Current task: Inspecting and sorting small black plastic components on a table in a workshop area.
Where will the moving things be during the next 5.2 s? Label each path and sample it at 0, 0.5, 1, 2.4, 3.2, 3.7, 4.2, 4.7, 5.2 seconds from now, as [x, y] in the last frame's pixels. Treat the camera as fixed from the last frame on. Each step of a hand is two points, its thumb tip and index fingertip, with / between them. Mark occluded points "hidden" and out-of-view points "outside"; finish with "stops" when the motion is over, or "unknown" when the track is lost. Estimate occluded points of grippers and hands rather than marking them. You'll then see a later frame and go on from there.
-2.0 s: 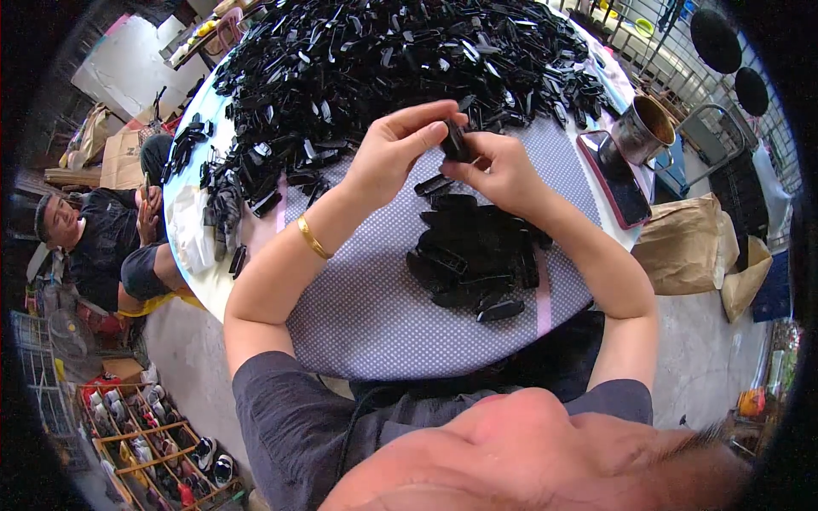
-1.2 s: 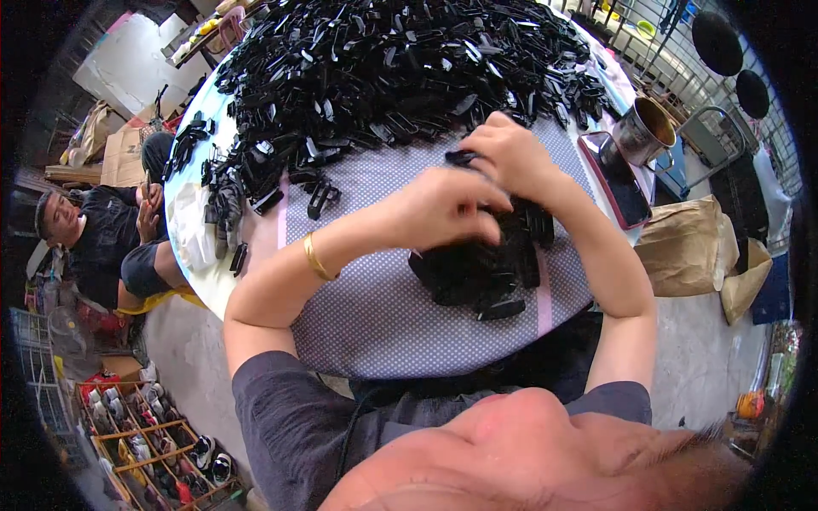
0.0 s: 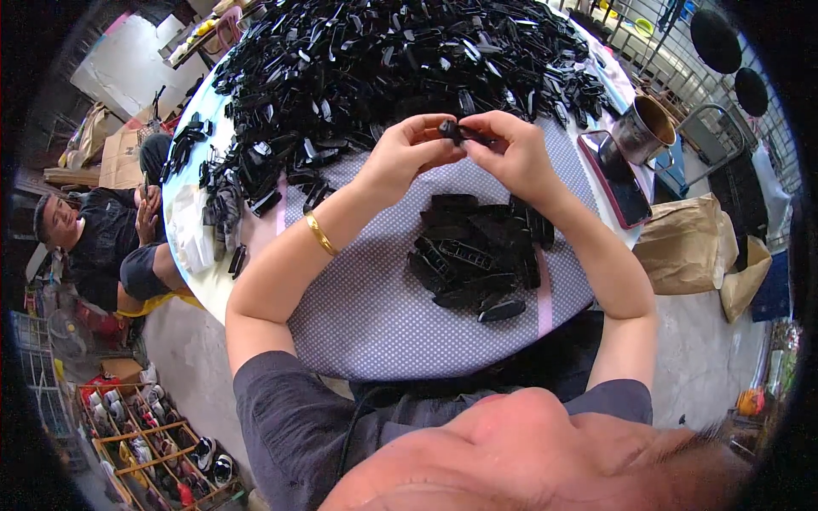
left hand: [451, 142]/[450, 122] [445, 139]/[449, 121] [444, 126]/[457, 116] [440, 130]/[439, 108] [443, 136]/[452, 111] [446, 126]/[453, 108] [473, 177]/[490, 154] [371, 132]/[393, 122] [415, 146]/[414, 126]
right hand: [470, 146]/[465, 125] [462, 147]/[461, 126] [452, 159]/[456, 141] [460, 145]/[464, 125] [462, 143]/[466, 126] [455, 148]/[467, 131] [481, 152]/[480, 128] [506, 151]/[507, 136] [495, 140]/[478, 103]

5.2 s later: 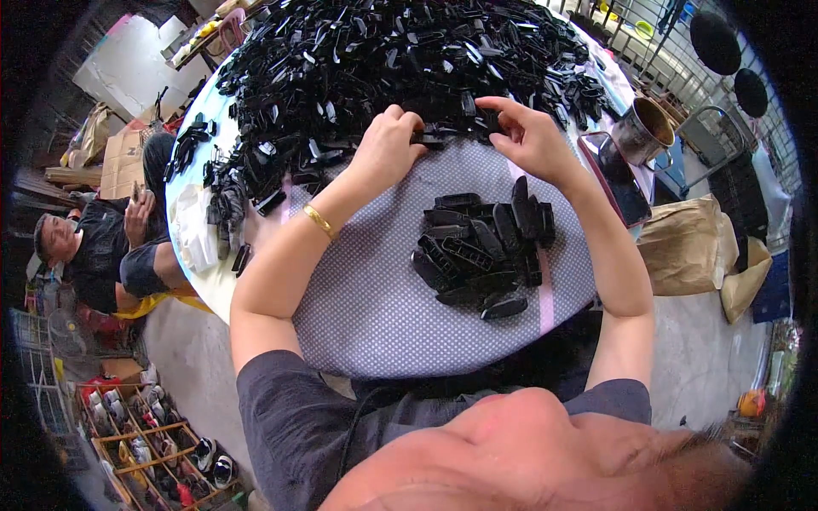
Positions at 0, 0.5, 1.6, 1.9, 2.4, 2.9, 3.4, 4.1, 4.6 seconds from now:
glossy black plastic clip shell: hidden [483, 160] [459, 138] [463, 142] [456, 198] [446, 208] stops
small black plastic piece: [426, 139] [437, 154] [449, 131] hidden hidden hidden hidden hidden hidden
black plastic clip shell: hidden hidden hidden hidden hidden [507, 134] [477, 139] [465, 133] [479, 118]
small black plastic piece: hidden hidden hidden hidden hidden [442, 146] [456, 129] [434, 126] [432, 119]
left hand: [417, 147]/[417, 127] [427, 164]/[425, 145] [444, 129]/[445, 103] [450, 140]/[465, 124] [471, 183]/[483, 162] [434, 151]/[442, 130] [455, 139]/[462, 122] [448, 138]/[448, 119] [437, 130]/[441, 105]
right hand: [497, 142]/[480, 105] [482, 167]/[477, 152] [457, 153]/[458, 144] [454, 168]/[460, 151] [515, 136]/[508, 120] [508, 135]/[507, 127] [489, 134]/[486, 126] [466, 147]/[461, 135] [479, 132]/[474, 106]

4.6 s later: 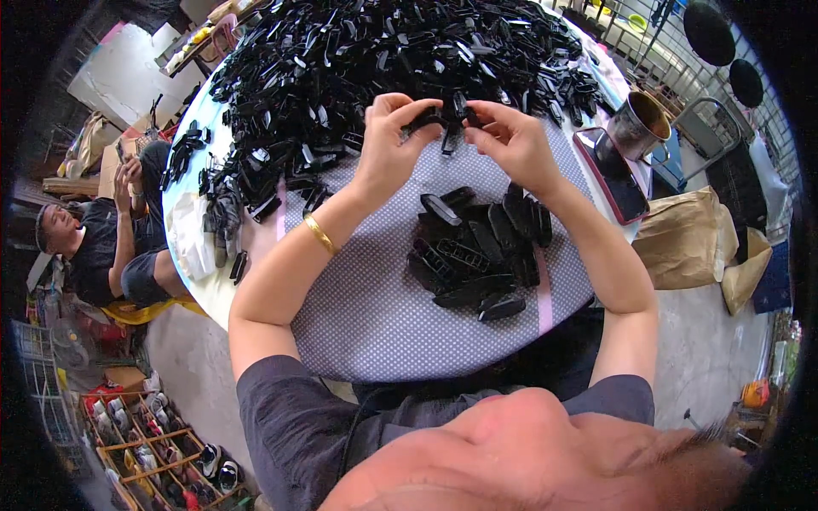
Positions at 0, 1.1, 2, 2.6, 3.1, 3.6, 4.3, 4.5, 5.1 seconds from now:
black plastic clip shell: [470, 118] [452, 144] [474, 211] [474, 211] [474, 211] hidden hidden hidden hidden
black plastic clip shell: hidden hidden [475, 169] [467, 130] [453, 138] [450, 142] [482, 186] stops
small black plastic piece: hidden hidden [420, 134] [437, 143] [440, 130] hidden hidden hidden hidden
left hand: [428, 131]/[432, 105] [445, 146]/[453, 129] [426, 143]/[432, 123] [431, 147]/[437, 130] [440, 140]/[442, 120] [439, 139]/[451, 123] [420, 145]/[431, 126] [430, 145]/[436, 130] [464, 110]/[449, 98]
right hand: [471, 132]/[465, 106] [453, 167]/[450, 139] [471, 162]/[459, 143] [471, 147]/[473, 130] [459, 153]/[464, 137] [448, 166]/[453, 148] [502, 127]/[500, 118] [500, 121]/[506, 111] [511, 100]/[511, 76]

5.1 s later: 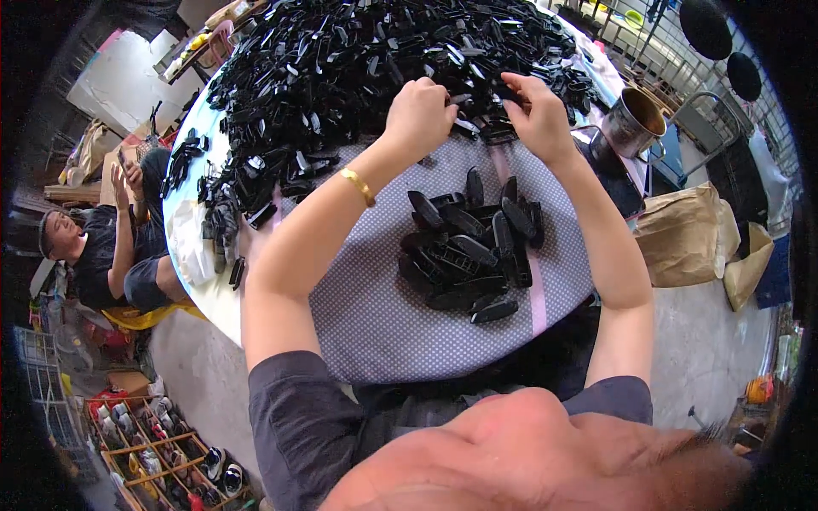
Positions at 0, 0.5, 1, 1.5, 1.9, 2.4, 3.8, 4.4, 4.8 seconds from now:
black plastic clip shell: [509, 96] [460, 119] [457, 113] [459, 115] [460, 118] hidden [475, 188] stops
black plastic clip shell: hidden hidden hidden hidden hidden [498, 130] [465, 107] [464, 115] [462, 118]
left hand: [455, 112]/[440, 101] [453, 125]/[452, 109] [453, 126]/[456, 98] [457, 119]/[460, 95] [452, 115]/[465, 99] [472, 169]/[481, 150] [452, 116]/[459, 97] stops
right hand: [501, 101]/[500, 76] [465, 133]/[461, 111] [472, 128]/[462, 102] [466, 131]/[466, 112] [457, 141]/[461, 124] [495, 135]/[489, 118] [475, 123]/[472, 100] [465, 129]/[470, 108] [456, 141]/[460, 124]

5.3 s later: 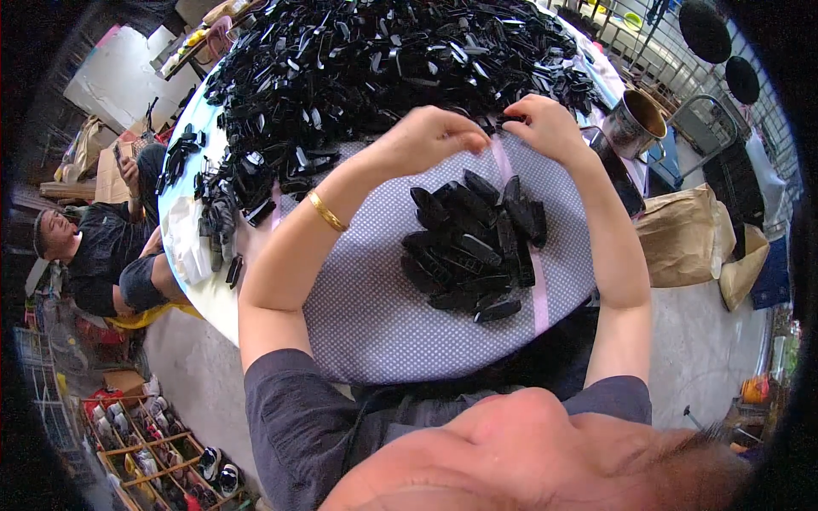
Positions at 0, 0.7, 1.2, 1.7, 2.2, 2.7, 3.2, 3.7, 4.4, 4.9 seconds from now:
black plastic clip shell: hidden [486, 118] [469, 110] [469, 109] [472, 116] hidden hidden hidden hidden hidden
black plastic clip shell: hidden hidden hidden hidden hidden hidden [484, 114] [492, 108] [471, 110] [466, 107]
small black plastic piece: hidden hidden hidden hidden hidden hidden [462, 137] [465, 124] [462, 104] hidden
left hand: [474, 150]/[479, 143] [441, 116]/[448, 103] [456, 118]/[463, 111] [455, 115]/[462, 92] [463, 110]/[470, 96] [475, 169]/[487, 144] [450, 141]/[462, 126] [467, 136]/[464, 111] [460, 113]/[466, 91] [449, 94]/[458, 82]
right hand: [511, 125]/[510, 110] [479, 123]/[485, 108] [474, 121]/[479, 105] [474, 125]/[474, 102] [462, 133]/[467, 116] [466, 165]/[454, 139] [496, 125]/[480, 102] [492, 116]/[481, 94] [482, 106]/[474, 111] [465, 120]/[464, 114]

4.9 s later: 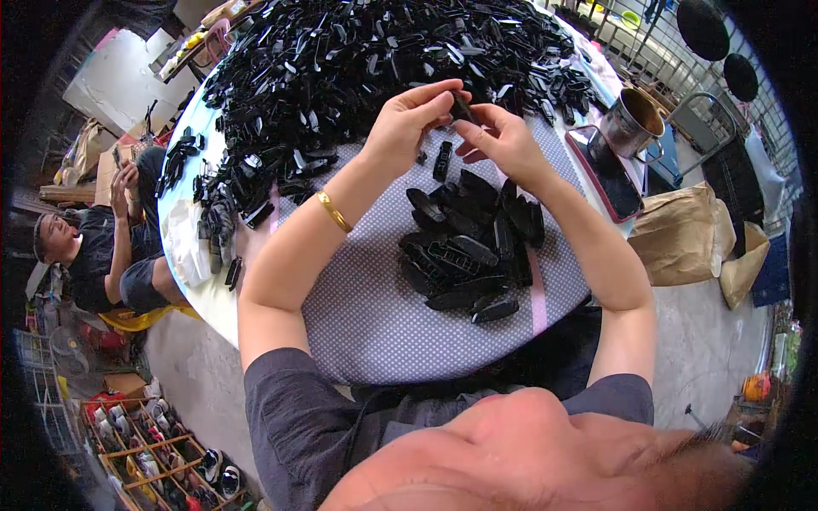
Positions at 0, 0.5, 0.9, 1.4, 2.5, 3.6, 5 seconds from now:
black plastic clip shell: hidden hidden hidden [496, 97] [466, 105] [469, 121] hidden
left hand: [444, 95]/[454, 83] [452, 103]/[463, 95] [482, 170]/[487, 154] [477, 153]/[478, 136] [453, 112]/[454, 99] [464, 120]/[473, 106] [456, 121]/[457, 109]
right hand: [461, 122]/[460, 115] [469, 134]/[469, 112] [504, 144]/[494, 128] [505, 104]/[495, 90] [482, 113]/[475, 92] [472, 137]/[473, 115] [483, 114]/[470, 106]

